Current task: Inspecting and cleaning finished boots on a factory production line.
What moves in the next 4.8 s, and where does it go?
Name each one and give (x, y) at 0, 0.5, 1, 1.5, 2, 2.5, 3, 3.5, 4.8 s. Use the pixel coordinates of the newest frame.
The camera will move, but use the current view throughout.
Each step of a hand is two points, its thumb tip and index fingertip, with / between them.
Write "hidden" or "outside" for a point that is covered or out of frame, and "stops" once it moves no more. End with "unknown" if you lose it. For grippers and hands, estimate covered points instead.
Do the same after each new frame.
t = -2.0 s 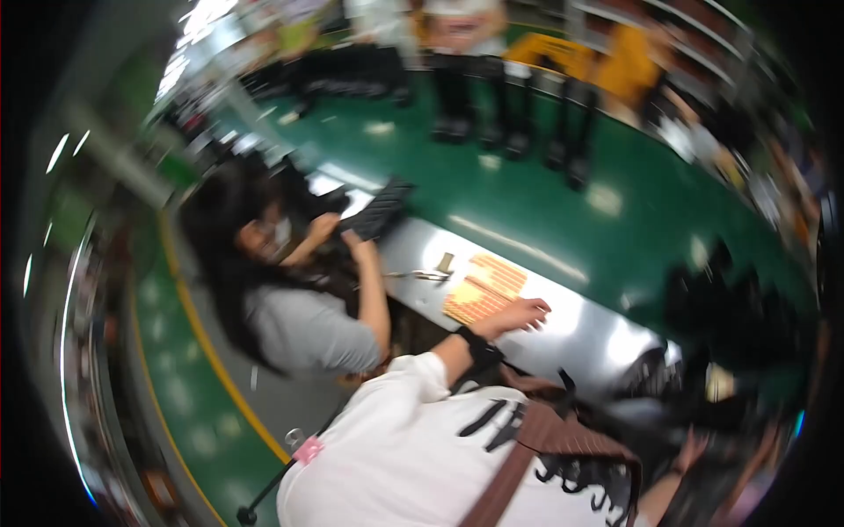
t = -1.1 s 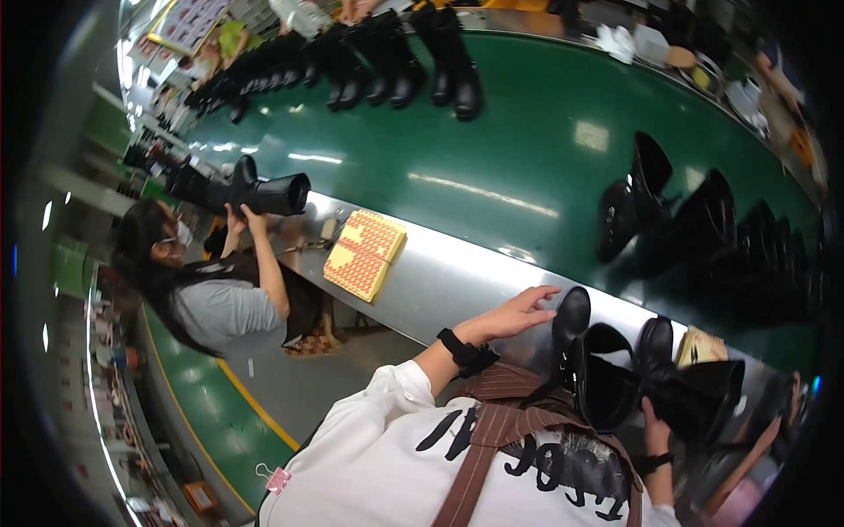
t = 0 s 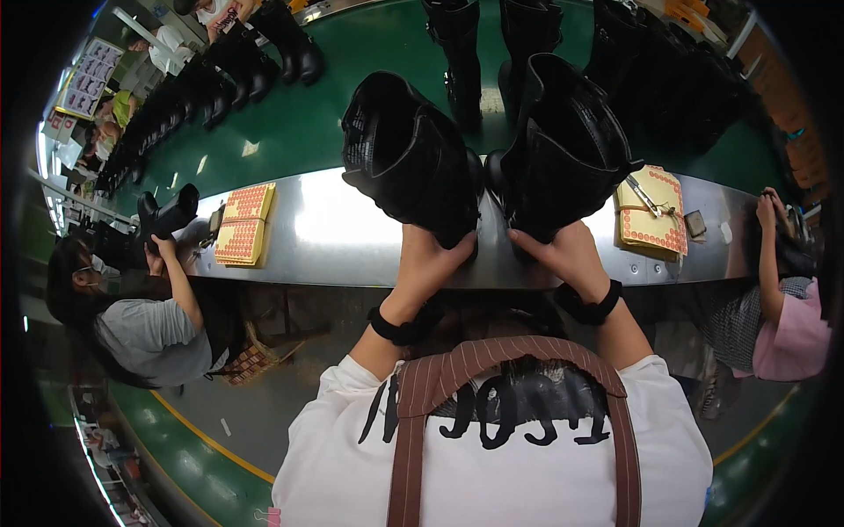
black tall buckled boot: (419, 165) (379, 198) (362, 198) (365, 142) (377, 195) (373, 174) (370, 176) (345, 182) (370, 153)
black tall buckled boot: (561, 152) (568, 177) (609, 162) stops
left hand: (474, 238)/(453, 198) (430, 219)/(442, 198) (419, 228)/(416, 204) (344, 213)/(237, 171) (399, 306)/(384, 280) (430, 242)/(377, 198) (433, 250)/(424, 231) (411, 230)/(386, 215) (540, 175)/(538, 217)
right hand: (517, 236)/(531, 212) (557, 197)/(530, 191) (571, 195)/(562, 189) (556, 263)/(563, 261) (433, 141)/(425, 146) (448, 238)/(457, 236) (437, 233)/(449, 251) (578, 204)/(573, 167) (552, 239)/(555, 207)

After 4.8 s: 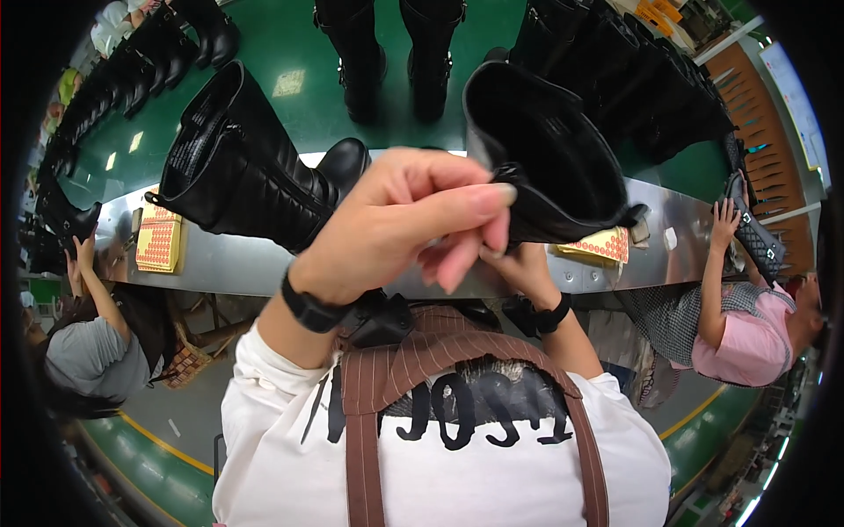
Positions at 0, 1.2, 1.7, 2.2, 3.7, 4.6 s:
black tall buckled boot: (257, 178) (379, 212) (403, 105) (326, 86) (422, 123) outside
black tall buckled boot: (547, 165) (446, 200) (528, 125) (430, 73) (482, 170) outside
left hand: (466, 203)/(460, 251) (359, 177)/(327, 147) (321, 185)/(370, 171) (298, 194)/(335, 166) (379, 184)/(414, 180) (284, 204)/(302, 202)
right hand: (480, 245)/(485, 210) (418, 201)/(446, 130) (462, 184)/(418, 167) (491, 176)/(452, 158) (558, 102)/outside outside

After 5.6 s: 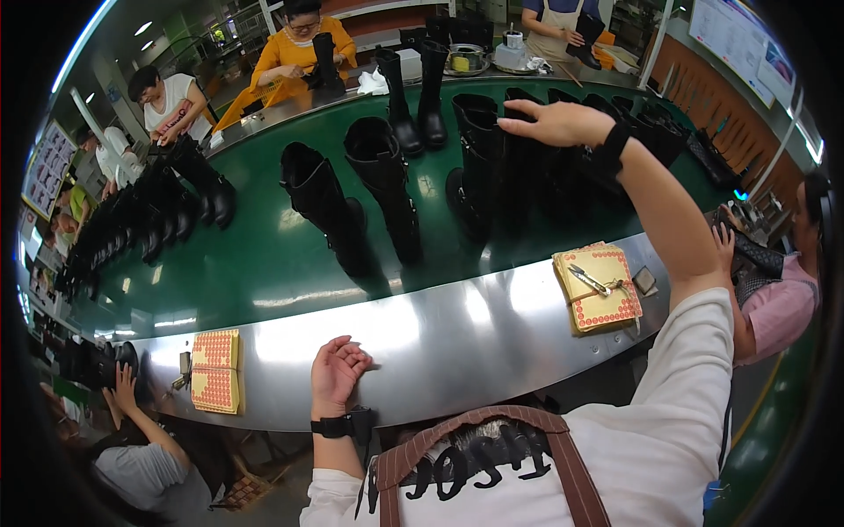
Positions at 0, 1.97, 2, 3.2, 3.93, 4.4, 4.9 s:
black tall buckled boot: (477, 161) (349, 310) (351, 309) (373, 384) (382, 337) (374, 323) (376, 320)
black tall buckled boot: (524, 165) (581, 259) stops
left hand: (330, 342)/(347, 339) (396, 356)/(359, 331) (396, 359)/(343, 324) (429, 500)/(425, 466) (403, 421)/(395, 407) (351, 372)/(230, 356) unknown
right hand: (498, 124)/(507, 99) (554, 314)/(562, 300) (556, 318)/(565, 302) (442, 300)/(448, 283) (425, 330)/(441, 302) (445, 348)/(437, 300) (455, 350)/(449, 327)

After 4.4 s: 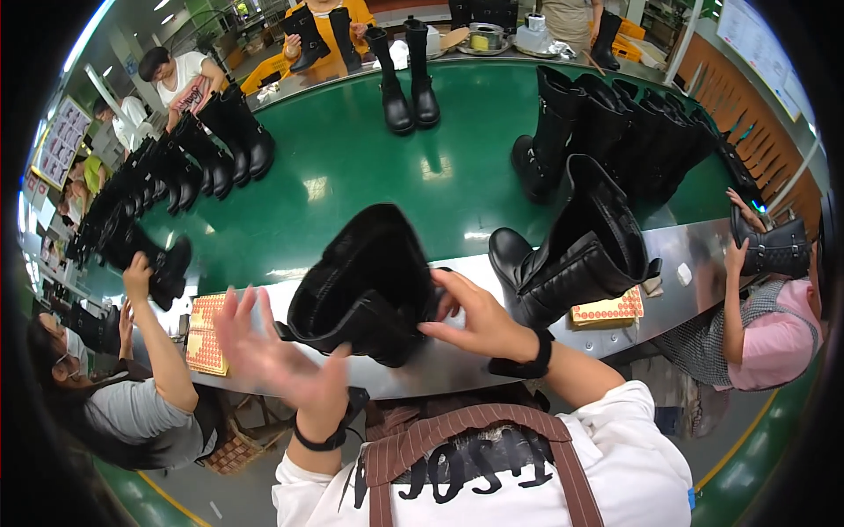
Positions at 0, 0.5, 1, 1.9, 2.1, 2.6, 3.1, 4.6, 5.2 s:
black tall buckled boot: (363, 292) (365, 291) (358, 295) (287, 329) (295, 336) hidden hidden (275, 312) (278, 316)
right hand: (430, 324)/(425, 274) (444, 328)/(441, 304) (426, 337)/(413, 278) (427, 140)/(439, 134) (420, 132)/(439, 121) (425, 130)/(441, 117) (412, 138)/(421, 128) (390, 483)/(371, 486) (470, 442)/(428, 493)

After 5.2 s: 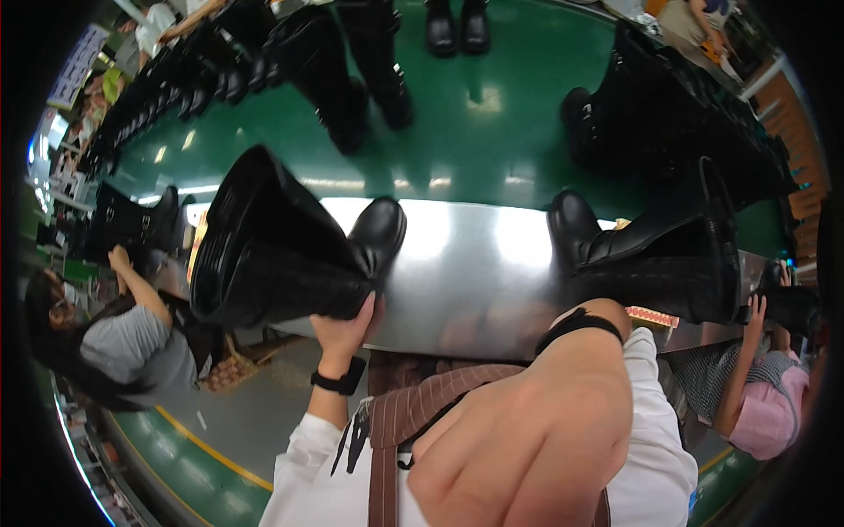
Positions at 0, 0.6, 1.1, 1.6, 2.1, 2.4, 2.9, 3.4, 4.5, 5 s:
black tall buckled boot: (290, 250) (297, 226) (302, 235) (302, 231) (293, 250) stops
black tall buckled boot: (646, 257) (646, 257) (646, 257) (646, 257) (633, 221) (597, 218) (602, 240) (602, 221) (588, 226) (592, 240)
left hand: (371, 295)/(356, 285) (376, 295)/(340, 268) (374, 291)/(352, 269) (366, 295)/(342, 276) (460, 320)/(457, 301) (526, 295)/(515, 282) (527, 290)/(511, 281) (531, 285)/(524, 289) (509, 297)/(513, 306) (530, 324)/(518, 359)
right hand: outside (380, 279)/(391, 280) (346, 256)/(368, 291) (623, 403)/(733, 406) (579, 275)/(595, 256) (588, 304)/(686, 260) (655, 319)/(667, 309) (539, 304)/(545, 275) (526, 306)/(536, 282) (525, 305)/(536, 276)

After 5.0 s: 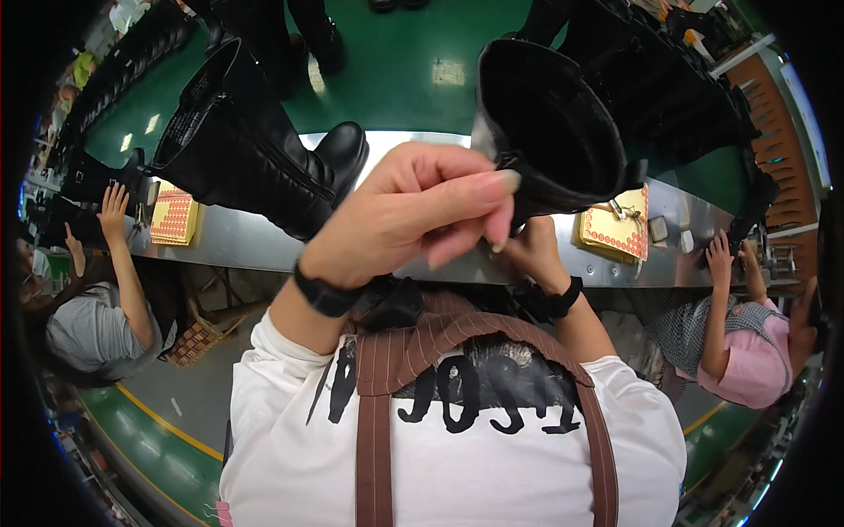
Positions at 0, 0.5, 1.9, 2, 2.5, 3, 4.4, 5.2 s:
black tall buckled boot: (251, 145) (251, 145) (375, 75) (362, 75) (354, 67) (345, 78) outside outside
black tall buckled boot: (547, 132) (525, 132) (466, 84) (457, 72) (457, 56) (446, 66) outside outside
left hand: (489, 189)/(480, 237) (302, 238)/(272, 218) (342, 161)/(389, 150) (335, 163)/(380, 147) (325, 166)/(367, 145) (321, 167)/(373, 142) (334, 152)/(358, 148) (337, 150)/(359, 151)
right hand: (488, 227)/(497, 197) (469, 231)/(473, 181) (501, 150)/(460, 145) (511, 151)/(472, 140) (518, 146)/(479, 132) (495, 149)/(456, 141) outside outside

